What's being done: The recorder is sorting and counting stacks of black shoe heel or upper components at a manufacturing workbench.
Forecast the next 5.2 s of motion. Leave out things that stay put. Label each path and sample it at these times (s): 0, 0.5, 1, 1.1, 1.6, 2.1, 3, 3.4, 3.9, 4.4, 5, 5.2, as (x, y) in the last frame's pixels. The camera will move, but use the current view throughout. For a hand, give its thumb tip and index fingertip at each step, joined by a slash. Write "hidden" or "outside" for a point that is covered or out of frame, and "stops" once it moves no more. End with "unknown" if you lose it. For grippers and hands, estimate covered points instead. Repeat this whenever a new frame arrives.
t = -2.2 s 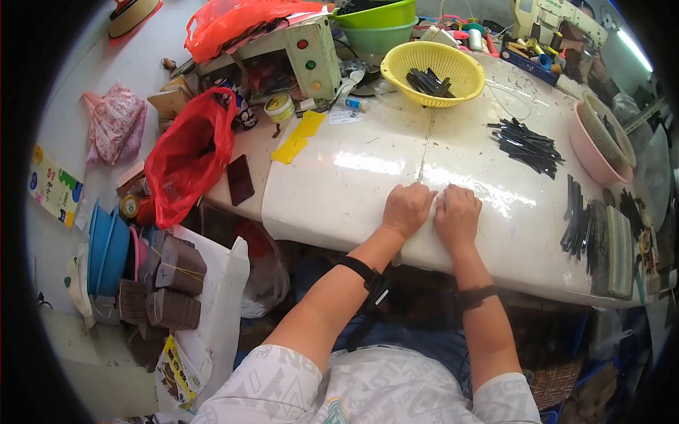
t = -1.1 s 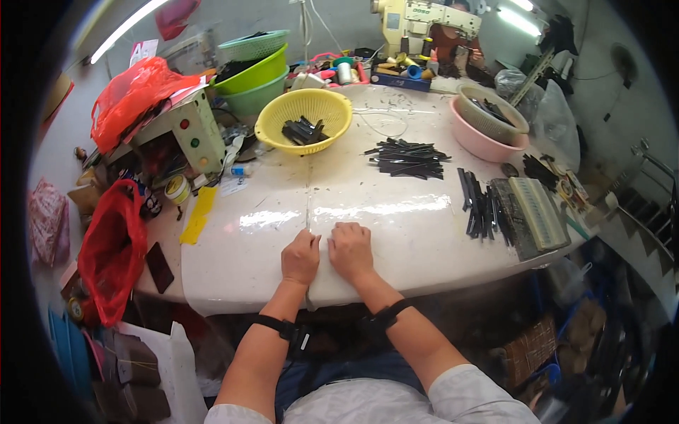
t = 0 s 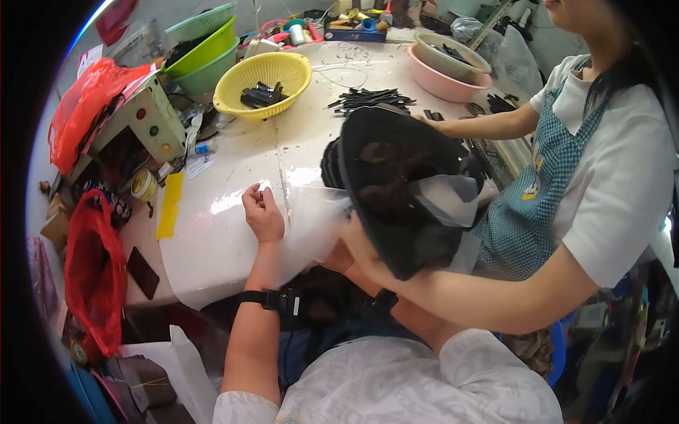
stack of glossy black U-shaped shoe uppers: (395, 180) (395, 180) (395, 180) (395, 180) (395, 180) (395, 180) (395, 180) (395, 180) (284, 153) (264, 174) (266, 214) (269, 210)
left hand: (263, 189)/(258, 185) (202, 212)/(207, 216) (195, 227)/(193, 229) (196, 227)/(194, 230) unknown
right hand: (306, 237)/(302, 225) (386, 256)/(383, 250) (329, 234)/(322, 226) (328, 232)/(323, 223) (320, 228)/(327, 231) (315, 231)/(327, 235) (316, 231)/(327, 233) (323, 176)/(324, 163) (307, 132)/(308, 144) (292, 161)/(290, 168) (303, 237)/(282, 177) (304, 233)/(288, 168)

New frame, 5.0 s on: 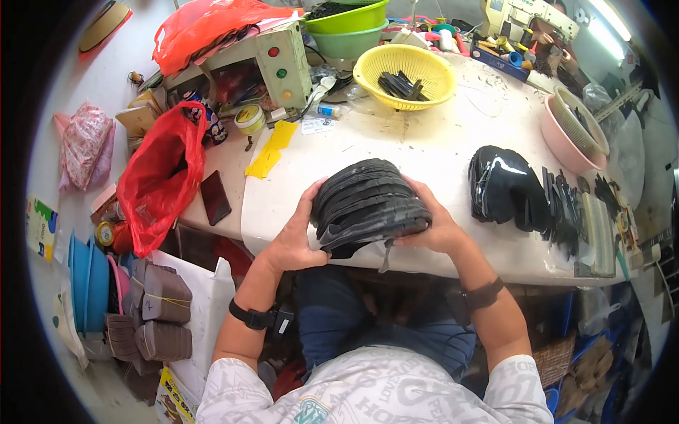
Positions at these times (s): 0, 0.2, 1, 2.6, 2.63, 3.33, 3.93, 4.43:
stack of glossy black U-shaped shoe uppers: (369, 205) (373, 202) (362, 192) (364, 177) (364, 179) (352, 187) (355, 204) (342, 204)
left hand: (326, 253)/(323, 179) (330, 245)/(323, 171) (350, 235)/(318, 170) (323, 196)/(333, 189) (322, 197)/(333, 191) (305, 214)/(320, 203) (301, 236)/(313, 205) (292, 247)/(317, 206)
right hand: (399, 244)/(402, 178) (400, 240)/(412, 173) (381, 233)/(403, 159) (396, 190)/(390, 188) (398, 190)/(390, 189) (405, 211)/(414, 175) (395, 251)/(410, 190) (378, 265)/(396, 224)

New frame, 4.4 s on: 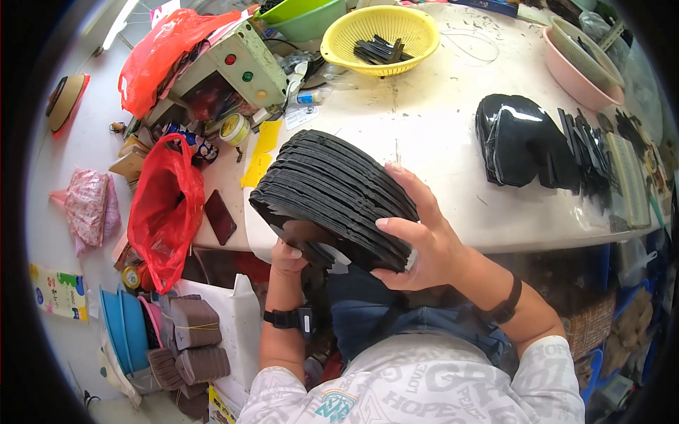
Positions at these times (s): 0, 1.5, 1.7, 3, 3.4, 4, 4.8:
stack of glossy black U-shaped shoe uppers: (334, 199) (414, 171) (389, 183) (378, 184) (370, 178) (350, 175) (351, 172)
left hand: (295, 255)/(314, 204) (363, 238)/(347, 179) (373, 243)/(349, 177) (330, 205)/(338, 187) (322, 190)/(340, 189) (300, 184)/(315, 182) (293, 180)/(310, 177)
right hand: (380, 264)/(383, 222) (483, 178)/(443, 159) unknown

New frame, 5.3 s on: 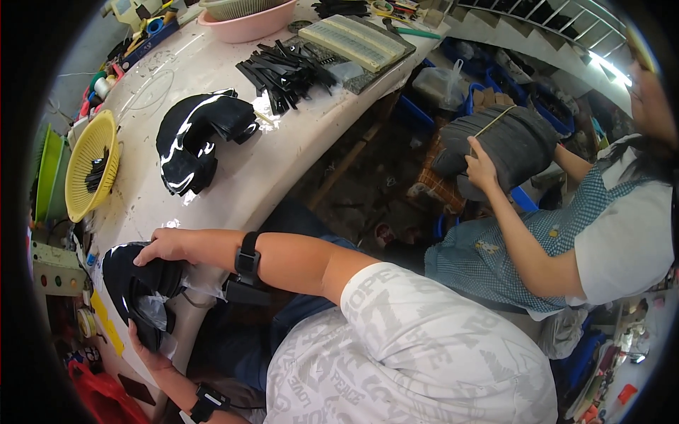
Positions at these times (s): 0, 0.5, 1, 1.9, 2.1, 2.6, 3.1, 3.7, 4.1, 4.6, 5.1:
stack of glossy black U-shaped shoe uppers: (141, 283) (146, 284) (141, 278) (147, 275) (147, 269) (148, 267) (147, 266) (146, 270) (146, 270) (146, 279) (157, 262)
left hand: (128, 322)/(136, 307) (134, 323)/(139, 311) (138, 309)/(146, 300) (139, 311)/(147, 303) (140, 310)/(147, 298) (141, 306)/(149, 296) (140, 305)/(150, 294) (137, 307)/(147, 298) (139, 310)/(148, 301) (149, 330)/(135, 298) (179, 302)/(123, 283)
right hand: (141, 265)/(155, 250) (140, 263)/(153, 256) (143, 237)/(143, 224) (169, 218)/(168, 225) (174, 218)/(172, 224) (178, 217)/(177, 221) (175, 215)/(175, 219) (173, 219)/(172, 222) (170, 226)/(170, 230) (148, 231)/(148, 217) (195, 267)/(151, 207)

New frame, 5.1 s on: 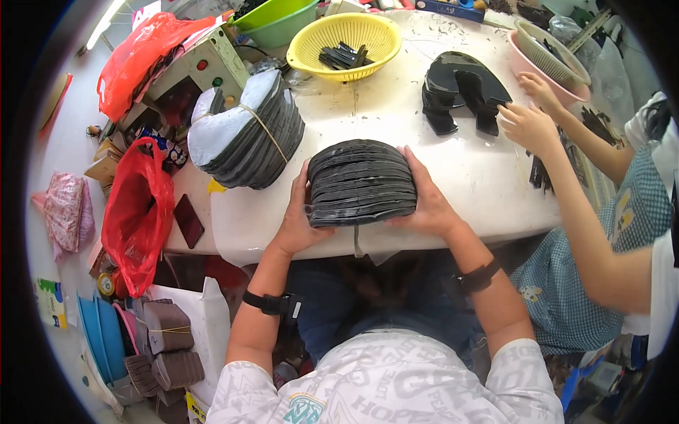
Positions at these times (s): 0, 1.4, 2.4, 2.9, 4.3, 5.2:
stack of glossy black U-shaped shoe uppers: (361, 183) (352, 152) (353, 139) (354, 140) (354, 142) (353, 154)
left hand: (336, 225)/(305, 160) (335, 208)/(314, 167) (329, 198)/(318, 170) (325, 198)/(314, 169) (327, 202)/(310, 168) (307, 208)/(293, 173)
right hand: (388, 222)/(406, 146) (401, 216)/(413, 182) (429, 209)/(426, 204) (425, 207)/(422, 202) (427, 191)/(427, 186) (389, 200)/(410, 171)

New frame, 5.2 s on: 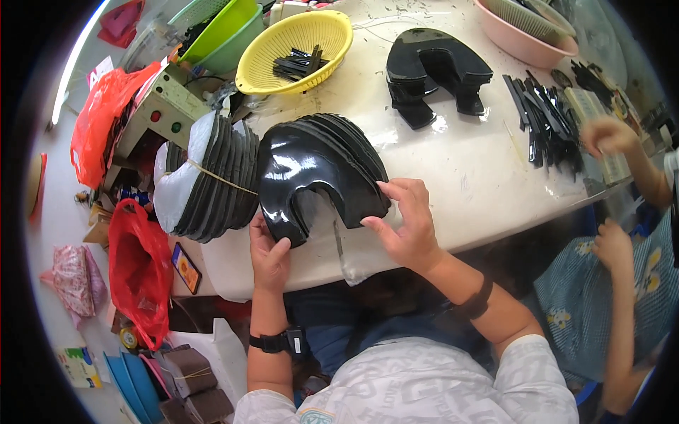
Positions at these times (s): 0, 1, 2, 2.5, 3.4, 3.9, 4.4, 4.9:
stack of glossy black U-shaped shoe uppers: (320, 176) (333, 194) (324, 192) (336, 195) (332, 198) (333, 197) hidden hidden
left hand: (288, 241)/(267, 207) (297, 232)/(299, 191) (311, 249)/(302, 221) unknown
right hand: (368, 220)/(384, 185) (362, 212)/(378, 155) (370, 228)/(382, 147) (391, 241)/(400, 172) (393, 237)/(396, 193) (391, 237)/(395, 186) (401, 242)/(410, 226) (400, 252)/(387, 219)

